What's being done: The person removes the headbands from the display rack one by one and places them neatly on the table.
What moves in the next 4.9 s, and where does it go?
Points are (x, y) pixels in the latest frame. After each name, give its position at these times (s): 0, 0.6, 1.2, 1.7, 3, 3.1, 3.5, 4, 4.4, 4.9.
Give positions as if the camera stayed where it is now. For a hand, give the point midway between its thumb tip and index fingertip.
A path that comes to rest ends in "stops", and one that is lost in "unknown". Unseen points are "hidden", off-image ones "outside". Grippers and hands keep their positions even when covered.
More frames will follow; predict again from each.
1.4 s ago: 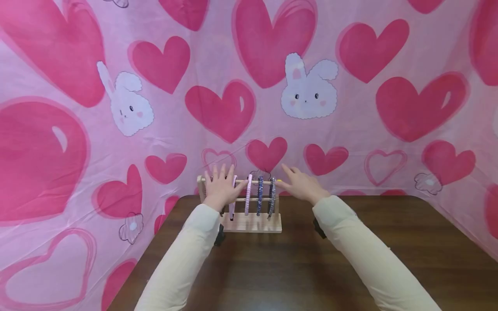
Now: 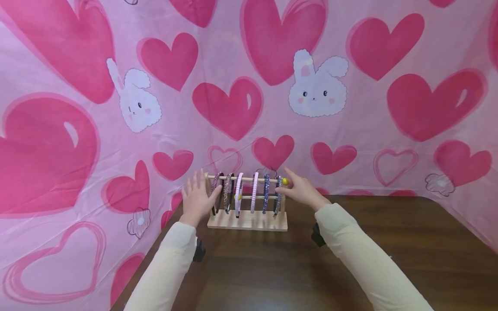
silver rhinestone black headband: (279, 194) (279, 194) (279, 194) (279, 194) (278, 192) (277, 191) (280, 186) (286, 178) (296, 171) (311, 173)
right hand: (280, 179) (279, 182) (277, 182) (277, 182) (279, 182) (280, 181) (283, 175) (291, 167) (303, 160) (322, 162)

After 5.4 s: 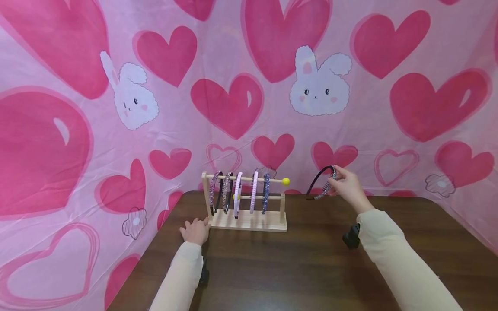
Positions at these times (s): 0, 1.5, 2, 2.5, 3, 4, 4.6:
silver rhinestone black headband: (322, 181) (319, 206) (317, 210) (316, 212) stops
right hand: (333, 173) (330, 208) (324, 219) (319, 222) (315, 226) (314, 188) (297, 172)

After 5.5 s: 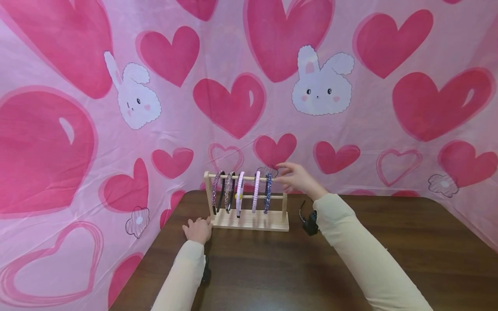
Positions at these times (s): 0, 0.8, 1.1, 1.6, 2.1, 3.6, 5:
blue rhinestone black headband: (268, 193) (268, 193) (268, 193) (272, 192) (275, 187) (309, 173) (356, 197)
right hand: (276, 173) (267, 179) (265, 181) (269, 179) (272, 173) (317, 160) (370, 189)

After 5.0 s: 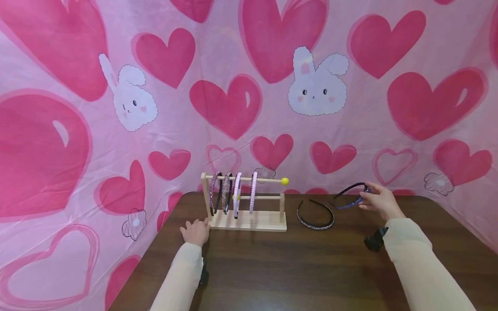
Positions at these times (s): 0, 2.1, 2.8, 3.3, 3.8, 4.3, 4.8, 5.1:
blue rhinestone black headband: (352, 196) hidden (357, 215) stops

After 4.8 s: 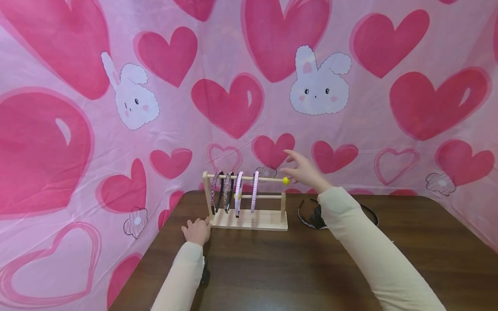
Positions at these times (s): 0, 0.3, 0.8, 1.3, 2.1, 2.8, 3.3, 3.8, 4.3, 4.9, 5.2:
pale pink headband: (255, 191) (255, 191) (255, 191) (255, 191) (255, 191) (264, 180) (277, 173) (295, 169) (320, 166) (357, 170) (370, 174)
right hand: (281, 161) (272, 164) (259, 172) (252, 178) (251, 180) (262, 167) (278, 159) (300, 156) (329, 154) (368, 160) (386, 164)

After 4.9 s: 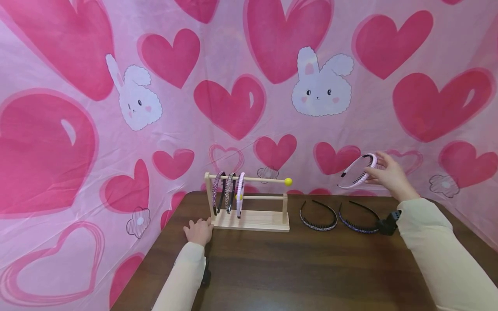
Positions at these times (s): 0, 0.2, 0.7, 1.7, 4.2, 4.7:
pale pink headband: (360, 171) (372, 175) (394, 187) hidden (399, 220) (399, 220)
right hand: (370, 161) (389, 165) (412, 179) unknown

